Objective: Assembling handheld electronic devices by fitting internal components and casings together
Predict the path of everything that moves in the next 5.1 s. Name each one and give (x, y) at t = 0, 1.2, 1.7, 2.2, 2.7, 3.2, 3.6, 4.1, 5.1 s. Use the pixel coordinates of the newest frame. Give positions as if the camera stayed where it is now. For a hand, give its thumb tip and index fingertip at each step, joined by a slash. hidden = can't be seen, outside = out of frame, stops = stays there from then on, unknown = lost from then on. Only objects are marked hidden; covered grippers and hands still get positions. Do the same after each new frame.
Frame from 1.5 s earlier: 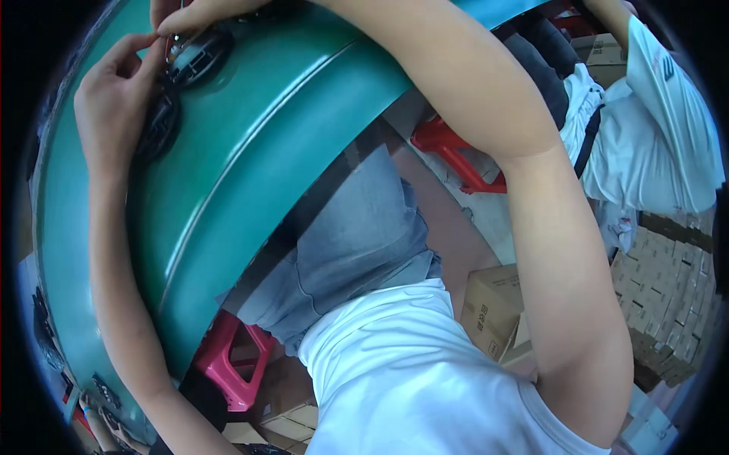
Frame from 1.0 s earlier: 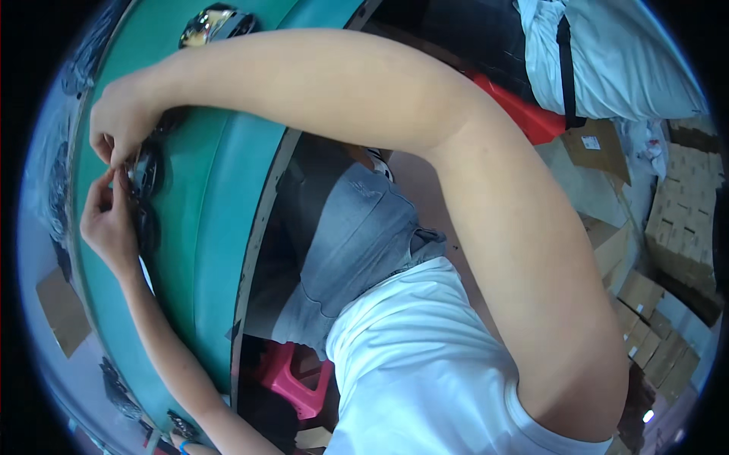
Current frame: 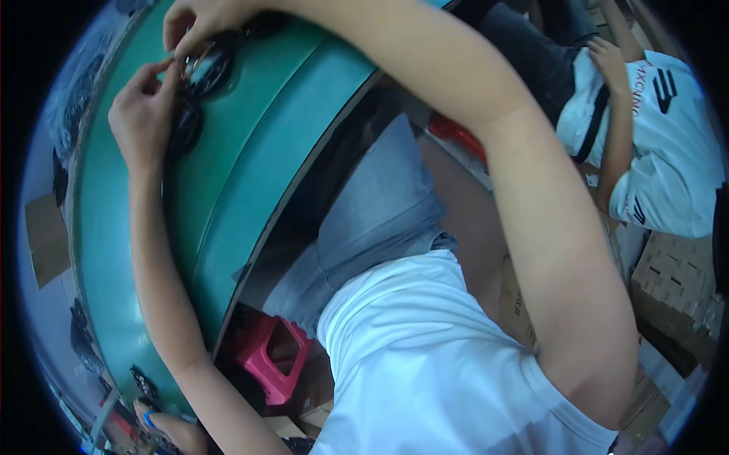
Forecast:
left hand: (178, 62)/(168, 62) (148, 87)/(146, 85) (142, 91)/(141, 89) (168, 74)/(167, 73) (179, 69)/(175, 75) (198, 64)/(190, 66) (166, 126)/(160, 124) (170, 196)/(163, 199) (170, 191)/(165, 194)
right hand: (175, 65)/(173, 54) (152, 79)/(146, 79) (146, 76)/(141, 78) (176, 65)/(172, 66) (187, 69)/(183, 63) (206, 57)/(201, 47) (171, 118)/(168, 111) (172, 195)/(163, 188) (162, 177)/(162, 170)

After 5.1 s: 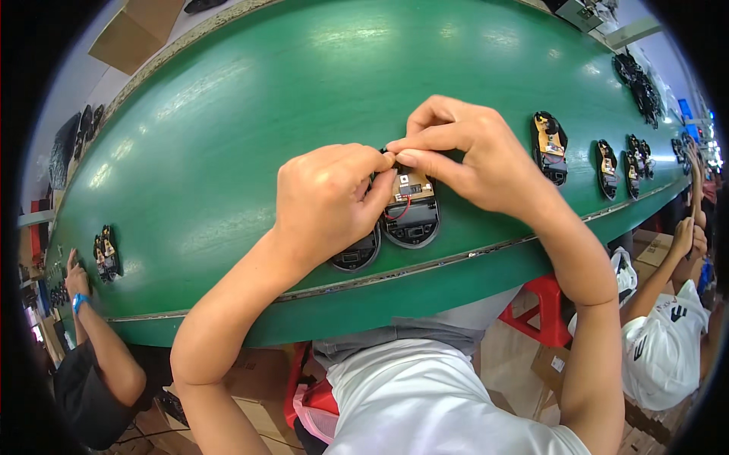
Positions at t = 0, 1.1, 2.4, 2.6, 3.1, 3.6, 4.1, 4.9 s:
open black mouse base with circuit board: (355, 241) (355, 241) (310, 169) (312, 168) (316, 166) (316, 160) (230, 182) (122, 227)
left hand: (389, 173)/(382, 170) (369, 161)/(381, 148) (241, 183)/(286, 163) (246, 172)/(284, 167) (281, 212)/(284, 210) (276, 207)/(289, 215) (291, 178)/(288, 180) (310, 176)/(331, 161)
right hand: (408, 158)/(403, 146) (397, 167)/(397, 148) (282, 263)/(290, 240) (296, 237)/(296, 226) (309, 245)/(298, 222) (304, 243)/(293, 221) (294, 218)/(294, 194) (325, 189)/(295, 167)

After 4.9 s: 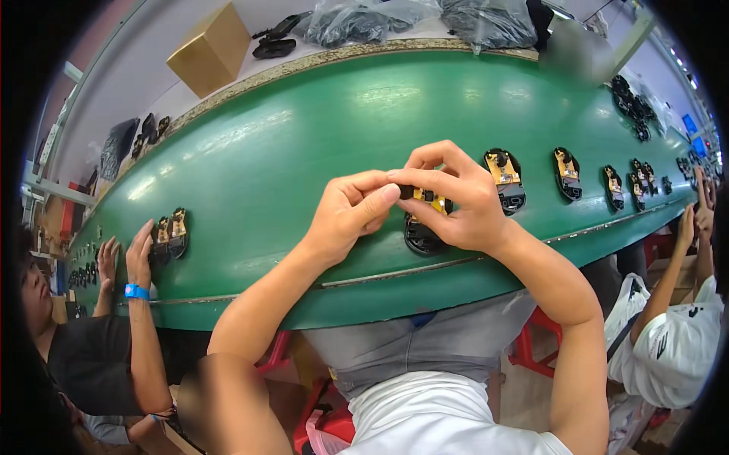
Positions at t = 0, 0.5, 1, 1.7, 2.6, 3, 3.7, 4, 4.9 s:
open black mouse base with circuit board: (425, 218) (425, 218) (435, 219) (442, 220) (442, 239) (437, 226) (430, 230) (439, 216) (479, 205)
small black scroll wheel: (406, 191) (444, 182) (441, 189) (444, 192) hidden hidden hidden hidden hidden
left hand: (397, 191)/(408, 184) (400, 206)/(406, 186) (428, 201)/(431, 182) (432, 193)/(435, 184) (428, 210)/(426, 205) (417, 212)/(413, 208) (411, 214)/(410, 211) (403, 187)/(410, 177) (469, 349)/(446, 328)
right hand: (406, 203)/(393, 177) (450, 194)/(449, 173) (445, 199)/(445, 182) (461, 201)/(464, 193) (445, 205)/(445, 196) (440, 228)/(458, 219) (449, 232)/(457, 216) (422, 249)/(437, 201) (352, 284)/(312, 259)

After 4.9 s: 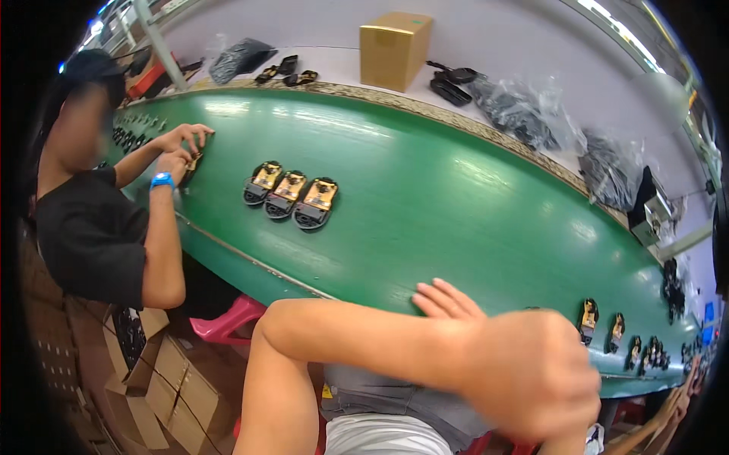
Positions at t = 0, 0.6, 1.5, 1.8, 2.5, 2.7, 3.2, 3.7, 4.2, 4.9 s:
open black mouse base with circuit board: (317, 202) (317, 202) (317, 202) (317, 202) (317, 202) (317, 202) (353, 204) (376, 232) (504, 300) (512, 308)
open black mouse base with circuit board: (544, 326) (559, 329) stops
small black scroll wheel: hidden hidden hidden (510, 283) (494, 288) (496, 287) (494, 287) (495, 289) (506, 277) (518, 287)
left hand: (550, 417)/(555, 401) (498, 296)/(520, 274) (510, 297)/(524, 270) (507, 292)/(513, 268) (477, 265)/(481, 251) (366, 226)/(371, 169) (353, 237)/(354, 186) (348, 269)/(367, 197) (466, 283)/(480, 259) (490, 305)/(500, 286)
right hand: (432, 336)/(417, 301) (483, 310)/(500, 275) (499, 300)/(499, 292) (519, 285)/(514, 275) (489, 297)/(490, 280) (493, 298)/(494, 280) (490, 299)/(493, 279) (488, 298)/(490, 279) (505, 286)/(511, 271) (517, 297)/(524, 281)

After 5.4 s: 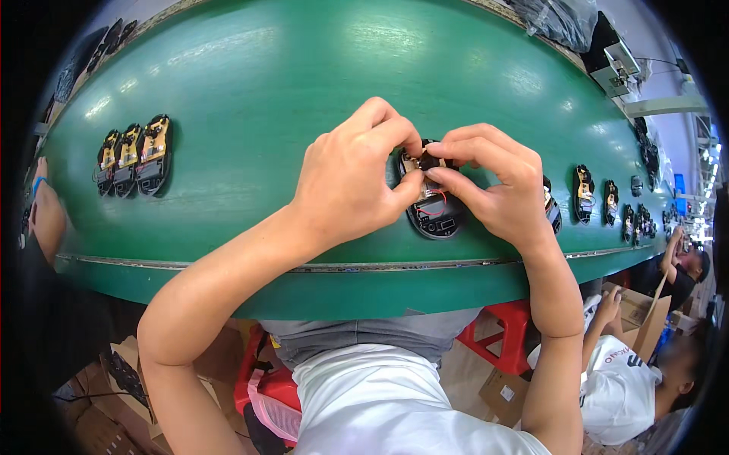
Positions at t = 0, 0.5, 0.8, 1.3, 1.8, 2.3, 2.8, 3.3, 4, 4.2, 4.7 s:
left hand: (410, 170)/(408, 152) (408, 167)/(405, 154) (402, 171)/(396, 160) (405, 163)/(406, 137) (390, 113)/(386, 117) (388, 126)/(383, 130) (386, 127)/(378, 129) (388, 131)/(380, 133) (390, 134)/(384, 134) stops
right hand: (434, 174)/(435, 151) (438, 172)/(439, 157) (429, 172)/(429, 152) (453, 158)/(450, 131) outside outside unknown

